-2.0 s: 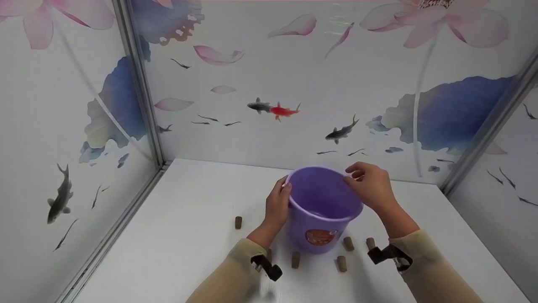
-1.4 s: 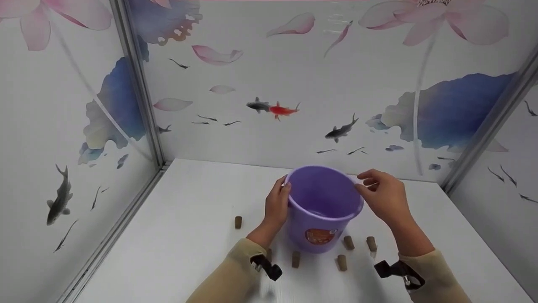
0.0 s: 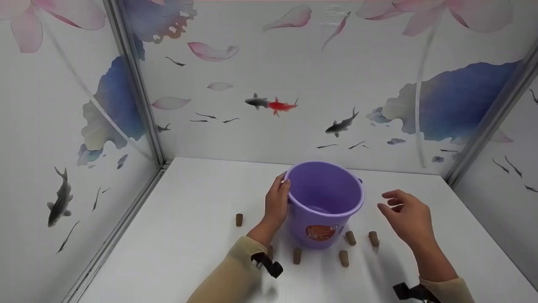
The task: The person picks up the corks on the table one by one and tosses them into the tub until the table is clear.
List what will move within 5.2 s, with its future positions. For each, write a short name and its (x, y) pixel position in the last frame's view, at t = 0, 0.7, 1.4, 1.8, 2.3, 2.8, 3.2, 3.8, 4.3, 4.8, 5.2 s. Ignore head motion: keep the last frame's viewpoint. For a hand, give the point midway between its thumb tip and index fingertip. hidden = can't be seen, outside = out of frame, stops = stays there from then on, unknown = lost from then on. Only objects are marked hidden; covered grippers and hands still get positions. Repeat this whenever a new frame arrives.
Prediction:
right hand: (382, 202) (385, 212) (385, 214) (379, 218) (376, 223) (374, 225) (374, 228) (374, 229) (372, 232) stops

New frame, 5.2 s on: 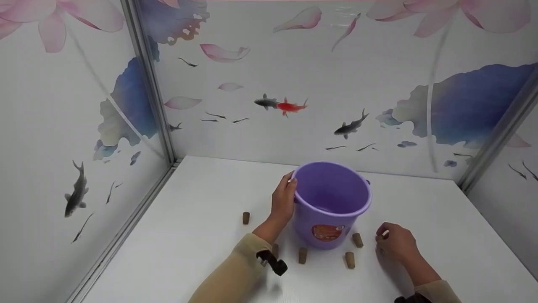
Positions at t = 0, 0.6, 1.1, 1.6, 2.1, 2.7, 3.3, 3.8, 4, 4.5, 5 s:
brown cork: (382, 240) (383, 240) (384, 239) (386, 235) (395, 219) (397, 198) (405, 185) (398, 175) (397, 172) (395, 164) (386, 163)
right hand: (380, 237) (381, 237) (382, 237) (383, 235) (389, 218) (390, 197) (396, 182) (389, 173) (388, 171) (386, 163) (378, 161)

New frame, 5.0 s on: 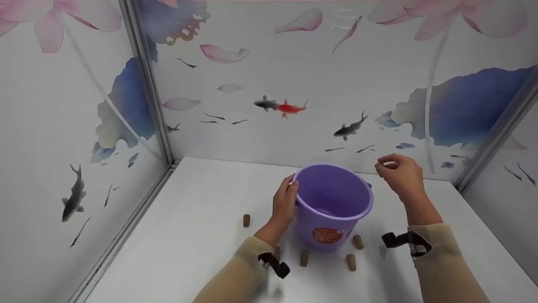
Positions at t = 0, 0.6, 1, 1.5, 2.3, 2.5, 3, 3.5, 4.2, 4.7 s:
brown cork: (388, 166) (375, 167) (367, 169) (361, 172) (353, 172) (352, 172) (350, 170) (352, 171) (350, 172) hidden
right hand: (379, 164) (367, 167) (360, 170) (354, 172) (345, 173) stops

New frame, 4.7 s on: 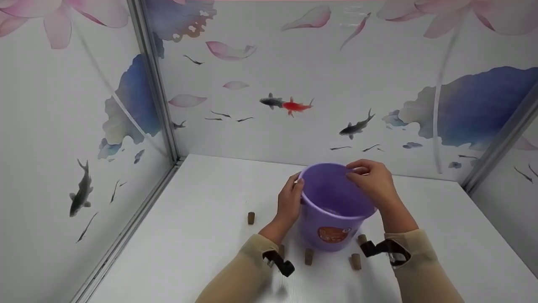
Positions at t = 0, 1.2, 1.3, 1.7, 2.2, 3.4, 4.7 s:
right hand: (350, 172) (369, 177) (370, 177) (379, 180) (387, 185) (393, 206) (381, 218)

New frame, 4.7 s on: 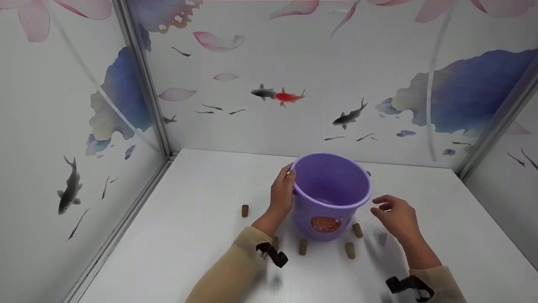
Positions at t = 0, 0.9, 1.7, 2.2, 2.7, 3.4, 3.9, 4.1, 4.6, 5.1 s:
right hand: (375, 206) (369, 211) (363, 216) (360, 220) (360, 222) (358, 223) stops

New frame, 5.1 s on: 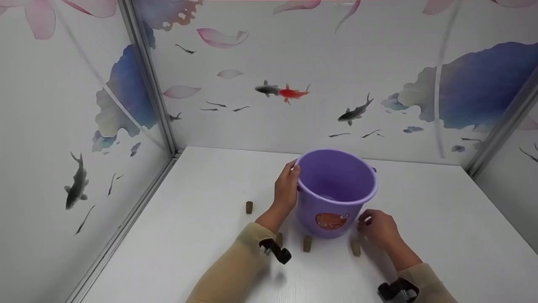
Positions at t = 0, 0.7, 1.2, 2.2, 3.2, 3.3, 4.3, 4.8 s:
brown cork: (362, 226) (363, 226) (364, 224) (367, 219) (376, 212) (378, 210) (392, 188) (397, 180)
right hand: (362, 224) (363, 223) (364, 223) (365, 219) (372, 212) (374, 209) (387, 186) (392, 178)

